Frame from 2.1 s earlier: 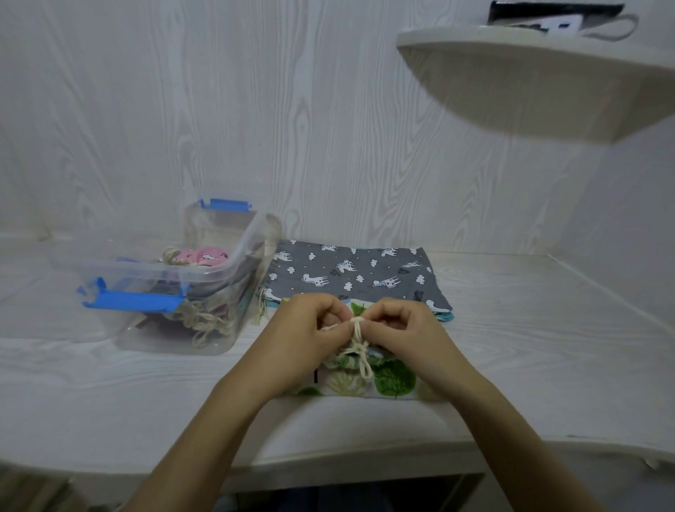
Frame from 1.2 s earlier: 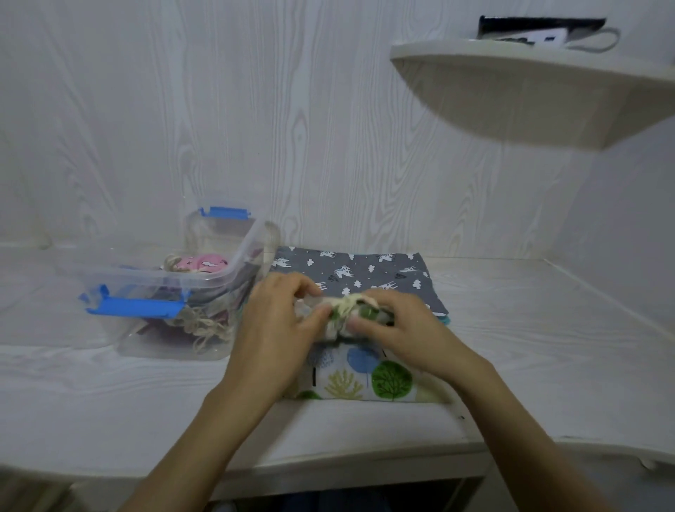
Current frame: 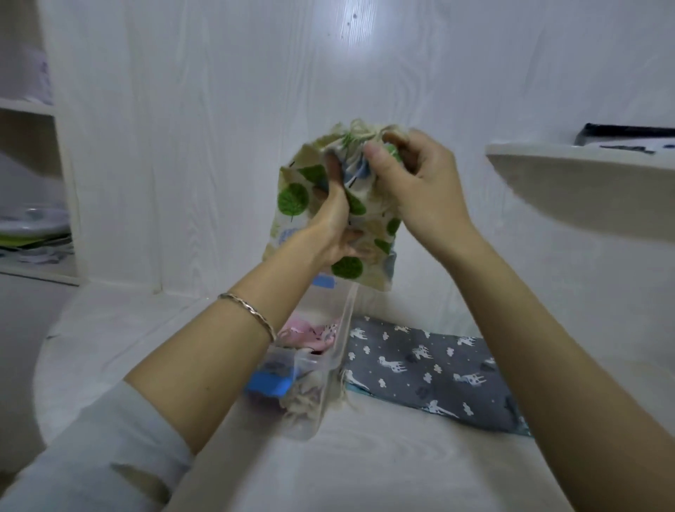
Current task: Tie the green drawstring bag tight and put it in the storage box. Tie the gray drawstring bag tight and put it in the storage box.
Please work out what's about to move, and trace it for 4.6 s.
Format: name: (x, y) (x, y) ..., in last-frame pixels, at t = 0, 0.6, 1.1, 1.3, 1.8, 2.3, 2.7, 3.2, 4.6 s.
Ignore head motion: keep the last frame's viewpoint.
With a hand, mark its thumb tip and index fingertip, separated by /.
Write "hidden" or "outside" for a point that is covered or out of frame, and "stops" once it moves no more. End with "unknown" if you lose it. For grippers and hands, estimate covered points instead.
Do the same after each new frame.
green leaf-print drawstring bag: (337, 206) (313, 243) (297, 316) (303, 316) (306, 332) (307, 334) (303, 332) (295, 323) (294, 321)
gray unicorn-print drawstring bag: (432, 372) (432, 372) (432, 372) (432, 372) (432, 372) (432, 372) (432, 372) (432, 372) (439, 356)
left hand: (339, 155)/(380, 188) (316, 227)/(327, 259) (295, 336)/(286, 340) (296, 357)/(297, 350) unknown
right hand: (369, 147)/(365, 156) (318, 221)/(325, 227) (297, 276)/(297, 288) (314, 261)/(313, 268) (315, 318)/(327, 312) (323, 312)/(327, 307) (295, 319)/(297, 306) (317, 345)/(317, 312) (425, 387)/(419, 394)

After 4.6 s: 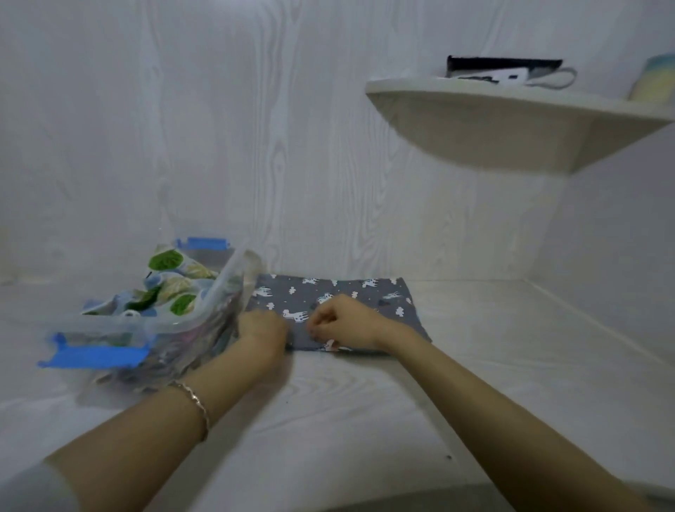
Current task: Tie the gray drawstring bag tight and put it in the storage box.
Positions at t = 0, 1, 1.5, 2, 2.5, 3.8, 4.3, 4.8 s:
gray unicorn-print drawstring bag: (337, 301) (370, 284) (335, 258) (341, 340) (336, 348) (294, 394) (308, 388) (313, 394)
left hand: (271, 334)/(277, 329) (312, 273)/(325, 307) (277, 259)/(312, 290) (262, 246)/(293, 259) (328, 343)/(334, 320) (331, 221)/(340, 245) (339, 295)/(309, 281) (334, 304)/(341, 312)
right hand: (317, 331)/(313, 339) (365, 233)/(342, 204) (363, 166)/(357, 171) (393, 274)/(387, 248) (403, 265)/(379, 259) (311, 322)/(286, 314) (343, 286)/(327, 299) (357, 280)/(333, 298)

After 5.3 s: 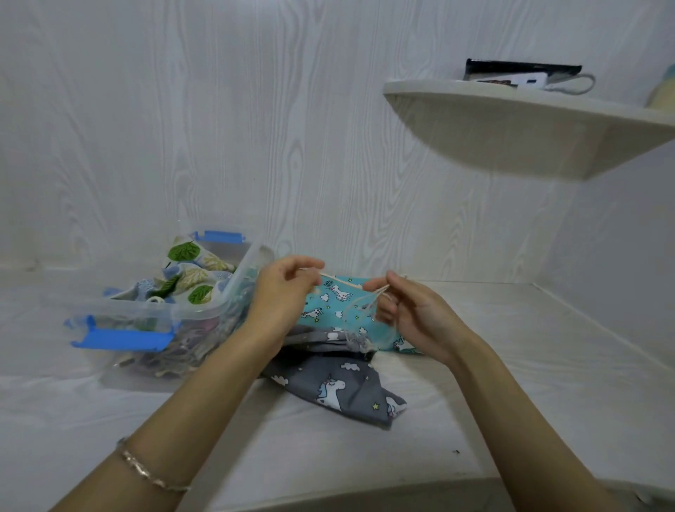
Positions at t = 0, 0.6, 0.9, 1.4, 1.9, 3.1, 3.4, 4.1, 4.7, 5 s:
gray unicorn-print drawstring bag: (329, 378) (331, 380) (331, 380) (329, 387) (330, 385) (331, 394) stops
left hand: (312, 273)/(324, 265) (372, 300)/(376, 324) (373, 297)/(368, 319) (352, 285)/(340, 317) (343, 286)/(343, 316) (374, 291)/(379, 292) (372, 316)/(366, 321) (349, 321)/(346, 339) (353, 317)/(349, 335) (354, 312)/(348, 333)
right hand: (386, 273)/(362, 289) (376, 270)/(358, 292) (370, 268)/(360, 294) (361, 316)/(351, 324) (405, 254)/(368, 265) (365, 304)/(383, 339) (372, 295)/(363, 302) (359, 327)/(347, 312) (349, 329)/(351, 324) (351, 325)/(350, 320)

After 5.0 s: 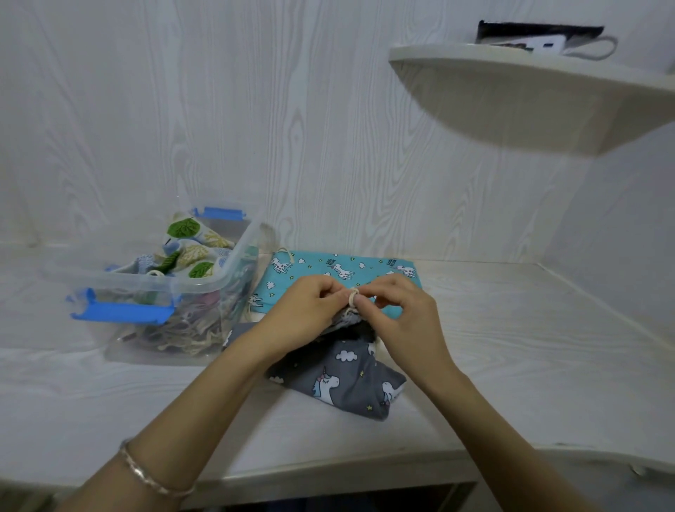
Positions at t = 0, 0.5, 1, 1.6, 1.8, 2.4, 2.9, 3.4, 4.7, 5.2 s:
gray unicorn-print drawstring bag: (329, 367) (331, 368) (335, 367) (334, 369) (333, 369) (330, 373) (332, 375) (330, 373) (339, 351) (349, 270)
left hand: (356, 287)/(350, 308) (353, 291)/(353, 303) (336, 310)/(330, 318) (337, 309)/(342, 292) (346, 308)/(354, 288) (346, 319)/(342, 293) (354, 320)/(347, 314) (343, 301)/(344, 318) (335, 279)/(332, 321) (343, 163)/(367, 167)
right hand: (353, 300)/(352, 295) (368, 292)/(368, 299) (347, 305)/(367, 331) (342, 319)/(346, 311) (352, 319)/(362, 306) (344, 318)/(337, 317) (346, 316)/(350, 332) (348, 303)/(350, 305) (349, 271)/(350, 280) (391, 236)/(380, 244)

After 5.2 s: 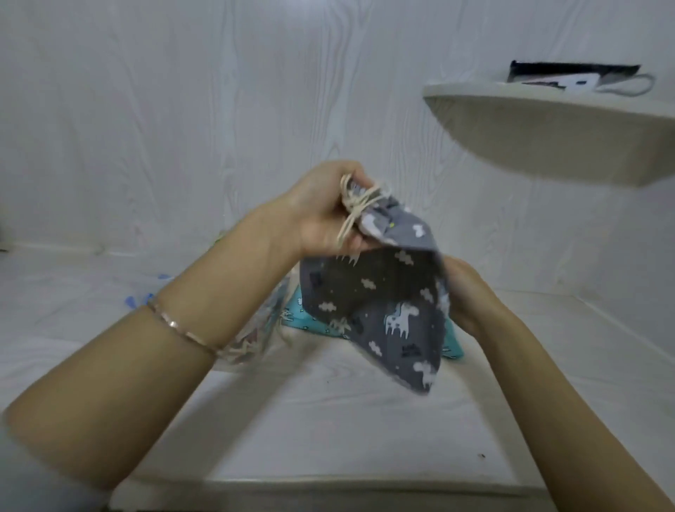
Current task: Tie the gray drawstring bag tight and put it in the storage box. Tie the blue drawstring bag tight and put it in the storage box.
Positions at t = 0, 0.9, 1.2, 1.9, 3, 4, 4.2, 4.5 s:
gray unicorn-print drawstring bag: (380, 290) (242, 243) (242, 259) (245, 280) (231, 262) stops
blue unicorn-print drawstring bag: (316, 319) (316, 319) (316, 319) (316, 319) (316, 319) (394, 336) (398, 344) (393, 347)
left hand: (378, 194)/(400, 197) (192, 237)/(194, 242) (189, 209)/(208, 184) unknown
right hand: (420, 261)/(409, 267) (263, 222)/(263, 205) (260, 242)/(255, 224) (252, 292)/(225, 260) (329, 235)/(316, 232) (390, 350)/(373, 330) (385, 361)/(370, 332) (455, 318)/(426, 332)

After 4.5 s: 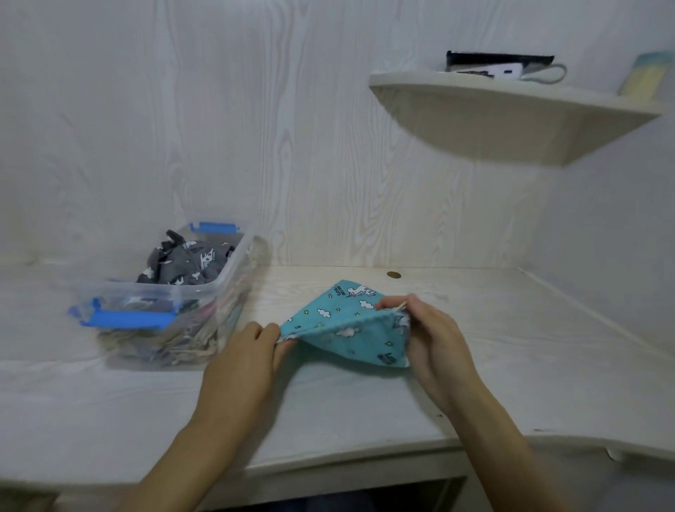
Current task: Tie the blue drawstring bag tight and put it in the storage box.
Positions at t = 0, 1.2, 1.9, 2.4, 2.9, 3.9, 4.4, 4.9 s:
blue unicorn-print drawstring bag: (350, 325) (365, 350) (383, 354) (368, 370) (368, 370) (363, 367) (358, 355) (357, 368)
left hand: (294, 339)/(279, 349) (312, 307)/(307, 339) (380, 305)/(368, 318) (338, 357)/(337, 387) (354, 324)/(345, 355) (341, 308)/(330, 340) (289, 268)/(295, 287) (291, 266)/(284, 291)
right hand: (406, 293)/(380, 308) (358, 318)/(374, 346) (359, 330)/(360, 350) (339, 334)/(346, 366) (353, 352)/(349, 358) (347, 338)/(337, 326) (405, 301)/(394, 301) (399, 304)/(396, 339)

